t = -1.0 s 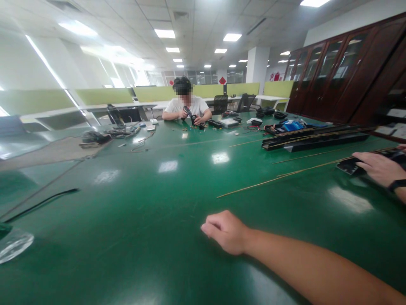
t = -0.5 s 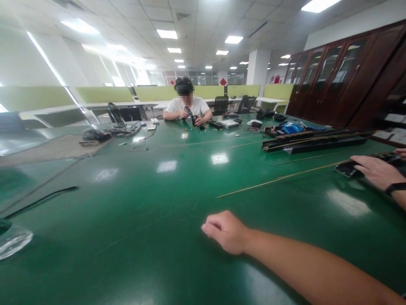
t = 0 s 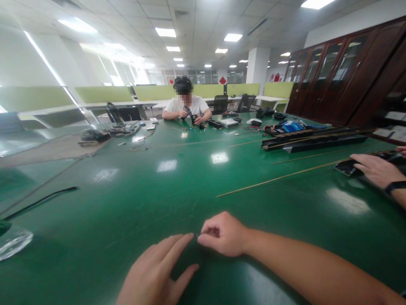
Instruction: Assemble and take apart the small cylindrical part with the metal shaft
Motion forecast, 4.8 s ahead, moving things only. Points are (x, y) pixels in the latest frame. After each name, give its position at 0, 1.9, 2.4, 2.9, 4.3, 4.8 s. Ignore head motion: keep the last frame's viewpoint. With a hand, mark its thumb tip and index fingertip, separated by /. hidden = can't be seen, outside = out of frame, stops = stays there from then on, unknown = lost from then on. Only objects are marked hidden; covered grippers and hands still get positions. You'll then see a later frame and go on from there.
small cylindrical part with metal shaft: hidden hidden hidden (161, 229) (179, 230) (182, 226)
right hand: (198, 242)/(203, 243) (196, 263)/(201, 255) (196, 263)/(201, 256) (195, 259)/(200, 252) (200, 229)/(215, 233) (204, 259)/(210, 255)

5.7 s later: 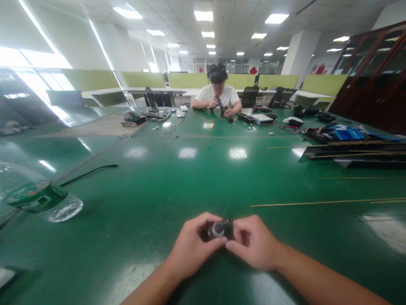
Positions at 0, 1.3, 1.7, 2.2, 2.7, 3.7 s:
small cylindrical part with metal shaft: (218, 230) (220, 232) (220, 232) (219, 231) (215, 226) (212, 223)
left hand: (226, 239)/(224, 226) (222, 238)/(222, 229) (220, 237)/(221, 228) (220, 235)/(219, 226) (216, 231)/(215, 222) (213, 228)/(212, 218)
right hand: (228, 247)/(242, 247) (230, 238)/(225, 233) (230, 238)/(227, 234) (228, 236)/(226, 232) (229, 232)/(227, 229) (229, 230)/(230, 226)

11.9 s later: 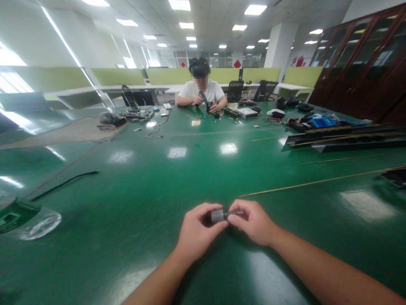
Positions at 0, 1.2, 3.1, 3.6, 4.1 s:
right hand: (229, 219)/(230, 220) (232, 208)/(237, 213) (238, 187)/(239, 204) (236, 190)/(237, 206) (224, 219)/(234, 224)

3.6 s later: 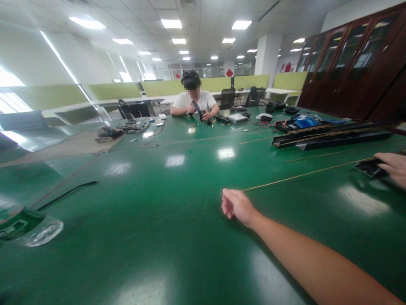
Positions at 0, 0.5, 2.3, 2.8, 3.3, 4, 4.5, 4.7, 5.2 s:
right hand: (222, 189)/(224, 204) (211, 216)/(221, 221) (210, 231)/(216, 227) (209, 230)/(218, 222) (211, 235)/(222, 230) (211, 235)/(221, 229) (211, 235)/(221, 229) (211, 235)/(221, 229) (211, 226)/(221, 221)

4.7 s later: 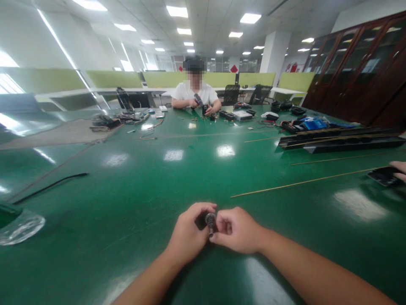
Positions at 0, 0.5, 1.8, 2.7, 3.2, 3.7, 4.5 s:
small cylindrical part with metal shaft: (210, 221) (213, 219) (212, 214) (211, 212) (208, 210) (206, 210) (204, 207)
left hand: (211, 224)/(214, 216) (210, 222)/(215, 216) (214, 220)/(212, 209) (213, 217)/(210, 208) (211, 216)/(206, 204) (210, 215)/(206, 203) (209, 214)/(202, 202)
right hand: (211, 241)/(223, 236) (213, 232)/(223, 226) (219, 217)/(216, 216) (219, 214)/(219, 214) (220, 212)/(221, 212) (221, 211)/(222, 212) (223, 206)/(226, 209)

